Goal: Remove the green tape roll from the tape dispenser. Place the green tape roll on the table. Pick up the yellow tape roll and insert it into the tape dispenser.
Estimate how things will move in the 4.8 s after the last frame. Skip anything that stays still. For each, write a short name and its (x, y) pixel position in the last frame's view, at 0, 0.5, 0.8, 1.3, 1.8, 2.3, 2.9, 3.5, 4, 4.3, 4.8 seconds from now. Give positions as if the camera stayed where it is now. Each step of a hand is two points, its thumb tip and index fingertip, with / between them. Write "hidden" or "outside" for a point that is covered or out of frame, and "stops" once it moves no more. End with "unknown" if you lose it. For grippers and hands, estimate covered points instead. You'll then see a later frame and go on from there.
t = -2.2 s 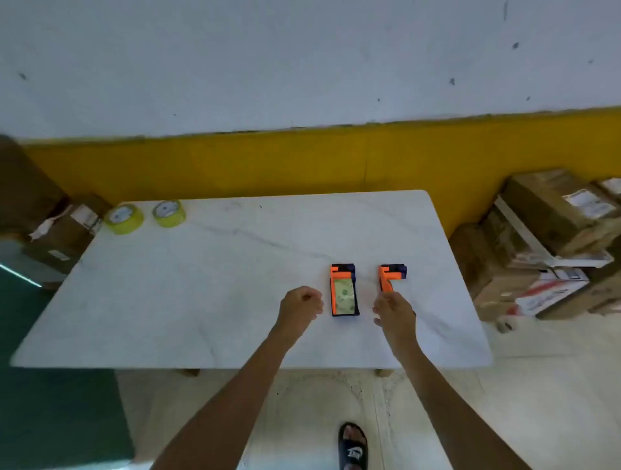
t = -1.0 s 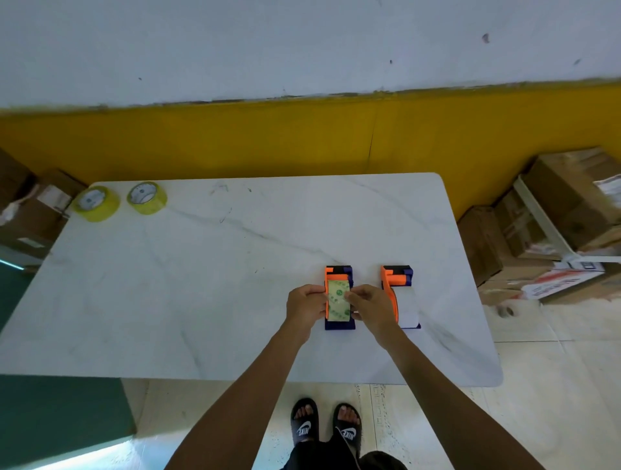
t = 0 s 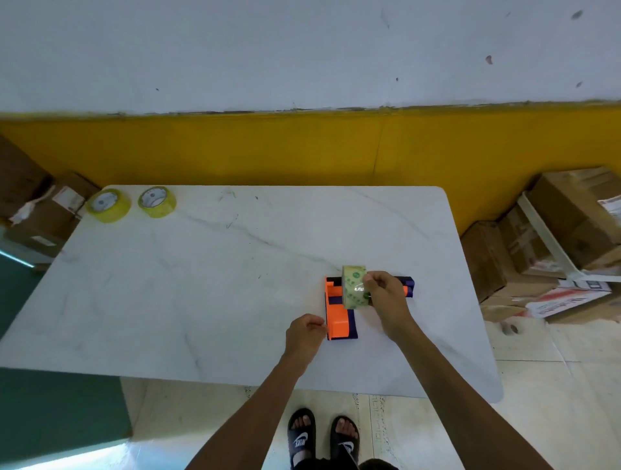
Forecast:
green patterned tape roll: (355, 287) (241, 315) (151, 345) (77, 345) (94, 275) (98, 237) (121, 226) (155, 233) (178, 217) (186, 196) (173, 193)
yellow tape roll: (157, 202) (157, 202) (157, 202) (157, 202) (157, 202) (157, 202) (157, 202) (158, 199) (156, 198) (138, 197) (132, 199)
left hand: (325, 329)/(327, 323) (189, 352)/(193, 344) (75, 417)/(81, 405) (7, 410)/(15, 399) (4, 324)/(10, 315) (48, 245)/(55, 242) (86, 207)/(93, 203) (139, 204)/(148, 199) (143, 200)/(148, 197) (120, 195)/(120, 198) (119, 195)/(115, 200)
right hand: (366, 278)/(361, 281) (244, 304)/(242, 308) (152, 332)/(148, 340) (71, 332)/(66, 339) (92, 263)/(84, 266) (95, 226)/(86, 227) (116, 214)/(109, 215) (150, 220)/(143, 221) (168, 203)/(167, 206) (169, 195)/(172, 192) (148, 184)/(159, 184)

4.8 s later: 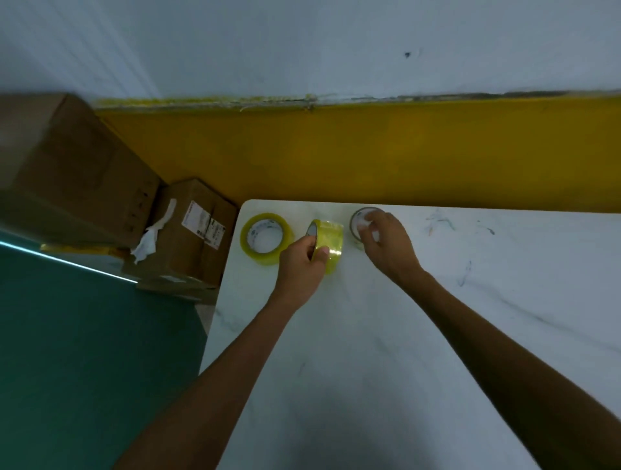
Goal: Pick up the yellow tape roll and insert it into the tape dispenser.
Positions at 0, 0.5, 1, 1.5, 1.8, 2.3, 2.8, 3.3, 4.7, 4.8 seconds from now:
yellow tape roll: (325, 244) (359, 219) (404, 253) (599, 434) outside outside outside outside outside outside
left hand: (324, 248)/(321, 259) (378, 233)/(374, 248) (333, 241)/(342, 219) outside outside outside outside outside outside outside
right hand: (360, 225)/(366, 220) (368, 212)/(373, 235) (498, 320)/(478, 327) outside outside outside outside outside outside outside

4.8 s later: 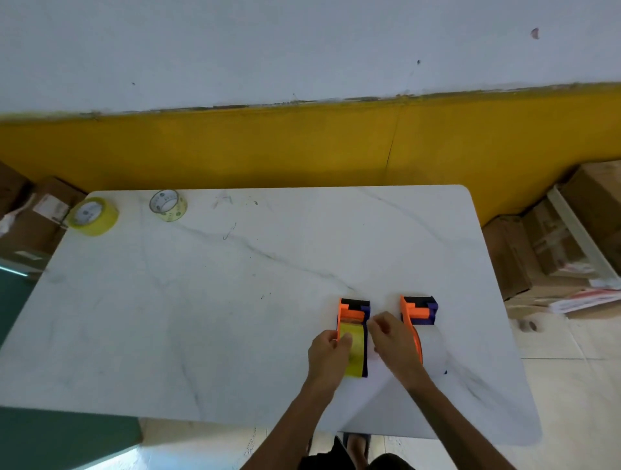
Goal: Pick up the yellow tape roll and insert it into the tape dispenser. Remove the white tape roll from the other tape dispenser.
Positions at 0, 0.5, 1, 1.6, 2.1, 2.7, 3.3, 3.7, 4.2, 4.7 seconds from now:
yellow tape roll: (352, 349) (354, 351) (351, 344) (349, 351) (336, 346) (316, 303) (330, 320) (330, 318) (331, 327) (331, 327)
orange and blue tape dispenser: (353, 335) (355, 338) (354, 332) (351, 337) (345, 332) (324, 293) (332, 312) stops
left hand: (346, 333)/(348, 344) (346, 335)/(346, 340) (377, 343)/(347, 333) (368, 356)/(334, 344) (352, 353)/(330, 344) (332, 304)/(313, 302) (352, 325)/(322, 320) (355, 314)/(315, 296) (405, 343)/(416, 350) (424, 334)/(428, 336)
right hand: (370, 322)/(369, 332) (352, 316)/(356, 316) (351, 314)/(360, 315) (379, 290)/(369, 290) (368, 278)/(371, 282) (334, 309)/(318, 309) (359, 354)/(354, 366) (437, 334)/(425, 342) (462, 347)/(453, 351) (468, 334)/(458, 346)

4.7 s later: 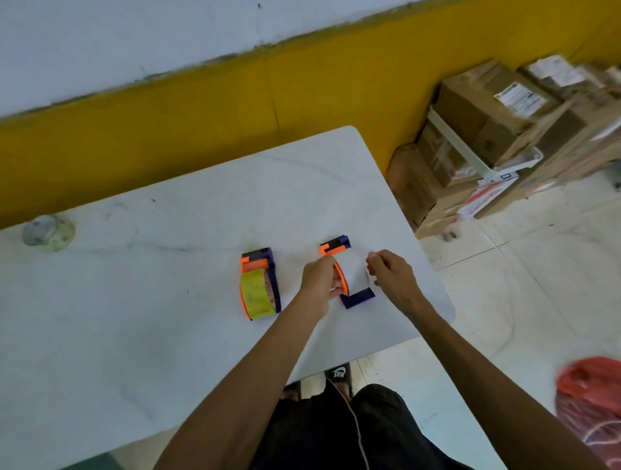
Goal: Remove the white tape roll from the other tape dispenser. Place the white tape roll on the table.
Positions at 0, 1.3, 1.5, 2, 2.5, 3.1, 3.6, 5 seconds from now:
white tape roll: (353, 271) (364, 249) (316, 241) (71, 365) outside outside outside outside
left hand: (336, 266)/(343, 267) (313, 281)/(320, 278) (266, 263)/(271, 260) (25, 373)/(42, 369) outside outside outside outside
right hand: (372, 252)/(370, 266) (364, 233)/(366, 246) (316, 224)/(320, 239) (39, 351)/(64, 362) outside outside outside outside

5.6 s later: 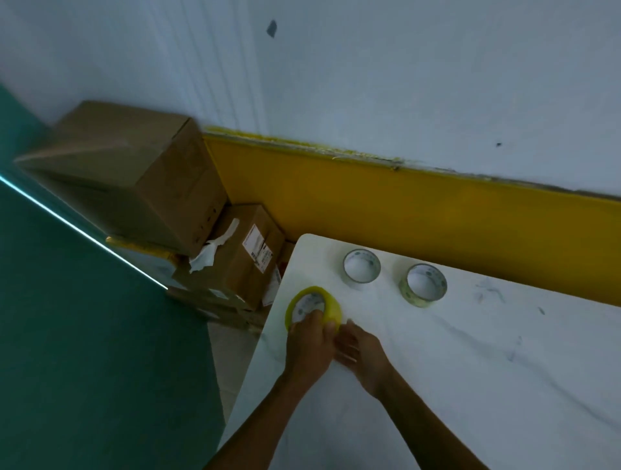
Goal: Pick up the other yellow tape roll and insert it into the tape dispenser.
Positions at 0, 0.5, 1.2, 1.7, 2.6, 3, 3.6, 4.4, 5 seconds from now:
yellow tape roll: (312, 311) (415, 363) outside outside outside outside outside outside outside
left hand: (330, 317)/(326, 325) (411, 342)/(418, 354) outside outside outside outside outside outside outside
right hand: (344, 323)/(334, 330) (423, 349)/(415, 358) outside outside outside outside outside outside outside

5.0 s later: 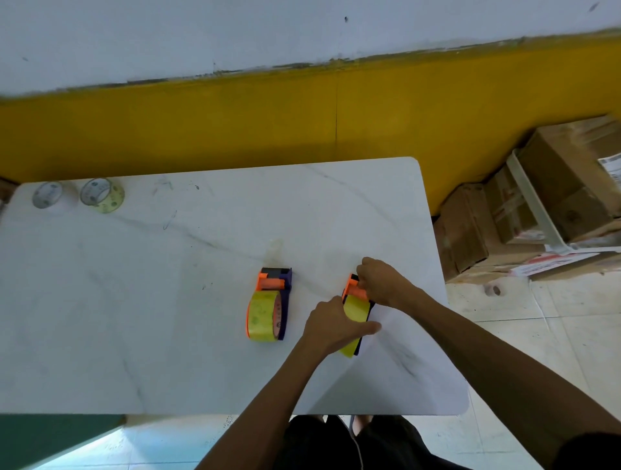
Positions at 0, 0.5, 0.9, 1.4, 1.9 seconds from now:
yellow tape roll: (354, 323) (347, 327) (342, 320) (333, 314) (332, 300)
orange and blue tape dispenser: (356, 311) (351, 312) (345, 307) (341, 302) (339, 290)
left hand: (382, 323)/(349, 314) (374, 328)/(335, 315) (351, 348)/(330, 320) (342, 328)/(328, 304) (341, 315)/(322, 293)
right hand: (361, 283)/(364, 285) (377, 271)/(377, 275) (380, 251)/(377, 254) (367, 258)/(370, 264) (350, 289)/(338, 282)

